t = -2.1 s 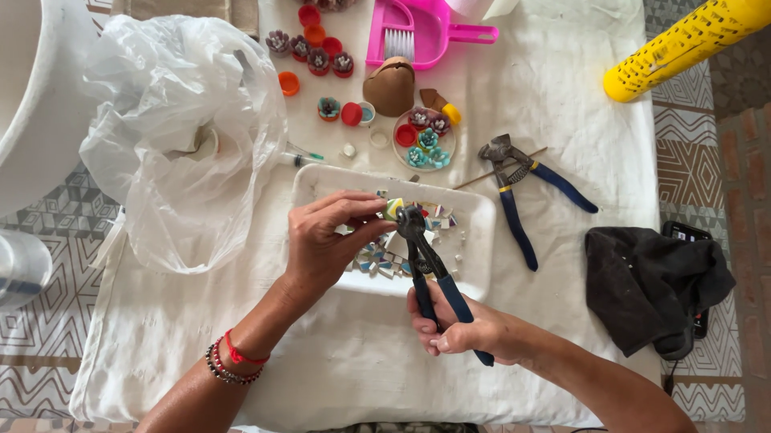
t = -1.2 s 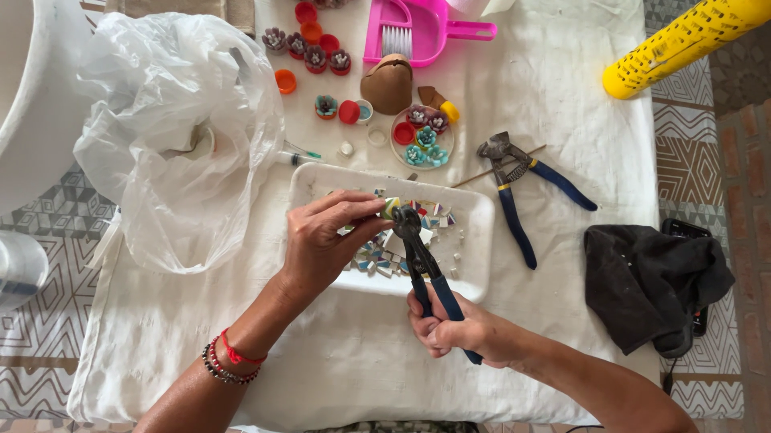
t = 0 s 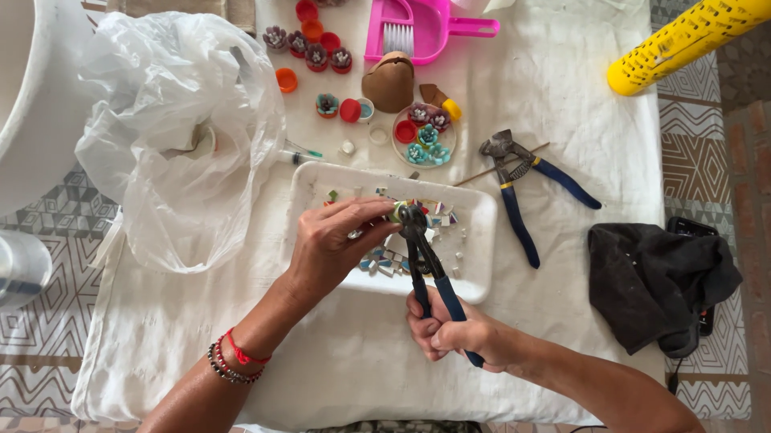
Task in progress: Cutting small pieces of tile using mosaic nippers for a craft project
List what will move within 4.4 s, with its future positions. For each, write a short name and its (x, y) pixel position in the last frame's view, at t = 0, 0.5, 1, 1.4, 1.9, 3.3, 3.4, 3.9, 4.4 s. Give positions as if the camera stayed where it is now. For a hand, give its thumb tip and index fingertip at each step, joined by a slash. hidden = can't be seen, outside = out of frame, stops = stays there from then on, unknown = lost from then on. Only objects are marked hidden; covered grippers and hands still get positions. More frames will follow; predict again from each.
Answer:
small yellow and white tile piece: (399, 210) (399, 211) (397, 211) (398, 212) (398, 212) (383, 200) (384, 201) (376, 201) (372, 196)
left hand: (397, 224)/(392, 210) (397, 225)/(392, 210) (395, 225)/(388, 209) (397, 227)/(390, 211) (395, 223)/(389, 210) (376, 209)/(376, 177) (378, 209)/(378, 185) (367, 209)/(384, 182) (372, 201)/(371, 197)

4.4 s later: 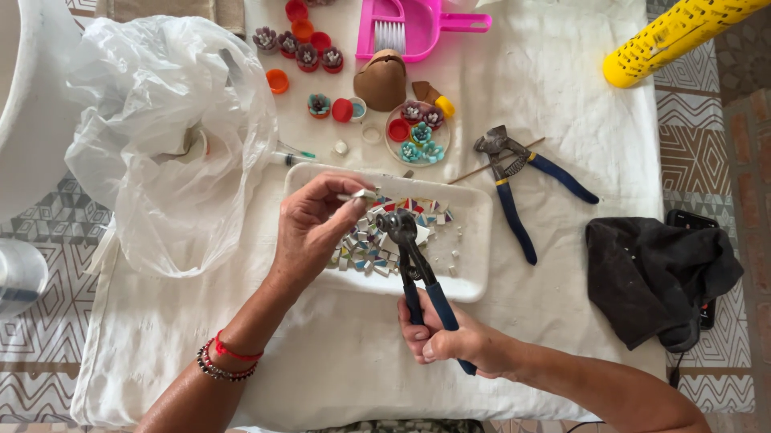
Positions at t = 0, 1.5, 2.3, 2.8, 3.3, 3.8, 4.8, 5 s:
black nippers with dark blue handles: (419, 274) (540, 273) (482, 253) stops
steel nippers with blue and yellow handles: (520, 173) (520, 173) (520, 173) (522, 168) (538, 171) (483, 201) (438, 214) (439, 215)
small yellow and white tile piece: (364, 195) (396, 211) (383, 173) (385, 156) (381, 171) (353, 157) (362, 165) (360, 164)
left hand: (365, 200)/(363, 196) (391, 219)/(397, 195) (390, 179)/(386, 154) (387, 164)/(381, 147) (383, 175)/(381, 169) (351, 159)/(355, 153) (358, 171)/(368, 166) (357, 171)/(367, 165)
right hand: (432, 354)/(412, 326) (475, 310)/(540, 269) (507, 213)/(567, 155) (519, 241)/(563, 160) (563, 213)/(594, 151) (459, 226)/(464, 206) (430, 243)/(442, 203) (430, 241)/(441, 205)

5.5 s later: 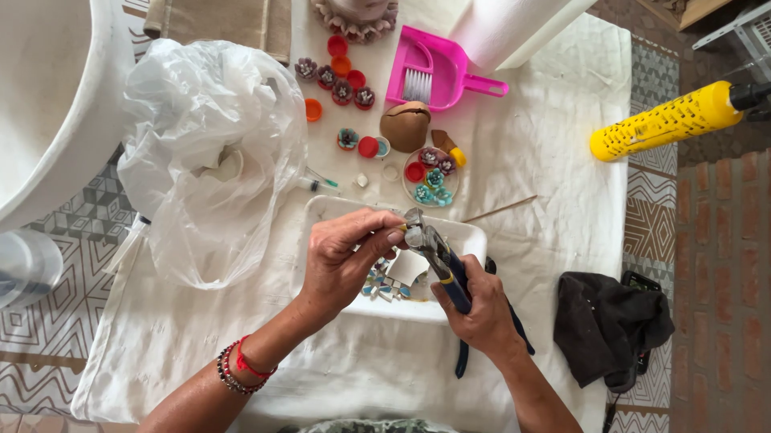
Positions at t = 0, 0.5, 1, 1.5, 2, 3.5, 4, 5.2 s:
black nippers with dark blue handles: (490, 313) (490, 313) (490, 313) (490, 313) (490, 313) (506, 308) (554, 311) (436, 274)
steel nippers with blue and yellow handles: (442, 262) (443, 262) (443, 263) (440, 262) (443, 261) (516, 207) stops
small yellow and white tile piece: (402, 226) (404, 229) (404, 228) (403, 226) (401, 223) (406, 249) (411, 234) (407, 211)
left hand: (400, 233)/(405, 228) (400, 235)/(405, 227) (401, 237)/(407, 227) (400, 233)/(407, 224) (400, 230)/(405, 225) (401, 245)/(404, 251) (403, 235)/(409, 225) (404, 224)/(406, 213)
right hand: (436, 282)/(448, 282) (434, 283)/(442, 271) (435, 287)/(443, 280) (431, 283)/(445, 286) (439, 289)/(455, 278) (488, 357)/(534, 314) (516, 344)/(504, 321) (425, 328)/(400, 306)

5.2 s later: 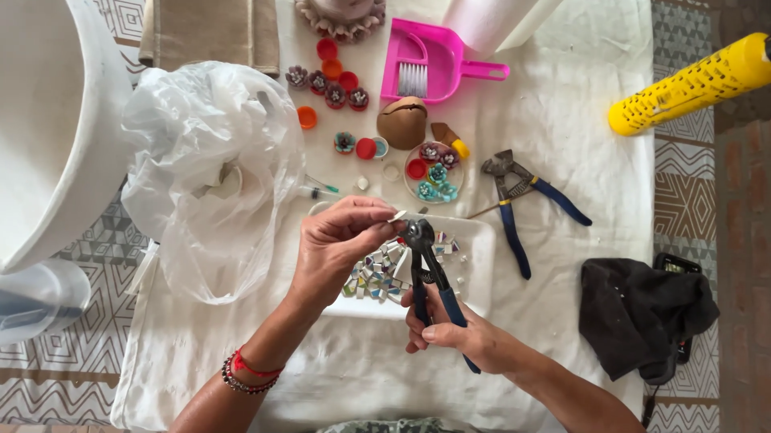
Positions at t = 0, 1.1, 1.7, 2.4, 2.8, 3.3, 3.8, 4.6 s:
small yellow and white tile piece: (398, 216) (408, 227) (405, 226) (402, 227) (398, 226) (404, 229) stops
left hand: (395, 230)/(396, 218) (404, 237)/(403, 224) (400, 237)/(398, 224) (399, 236)/(397, 223) (397, 235)/(397, 221) (405, 238)/(402, 222) (409, 249)/(407, 232) (408, 244)/(410, 229)
right hand: (427, 334)/(403, 311) (436, 337)/(409, 306) (440, 356)/(402, 302) (442, 346)/(405, 305) (434, 339)/(403, 303) (427, 348)/(424, 334) (436, 361)/(425, 340) (445, 361)/(422, 337)

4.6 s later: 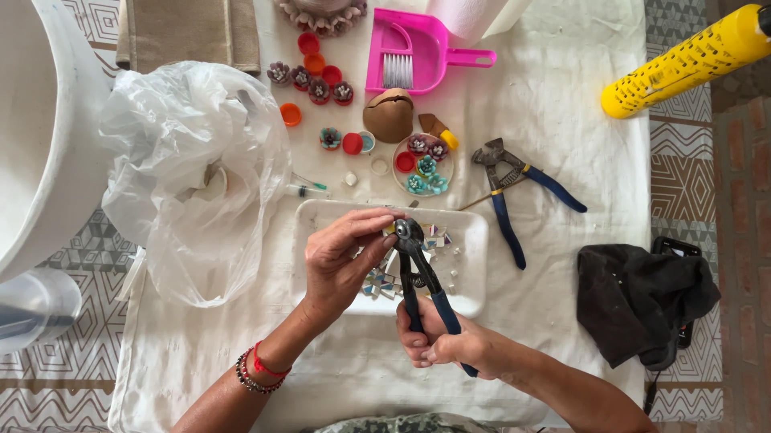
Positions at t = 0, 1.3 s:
black nippers with dark blue handles: (420, 280) (425, 303)
right hand: (436, 355)/(412, 332) (427, 381)/(420, 360)

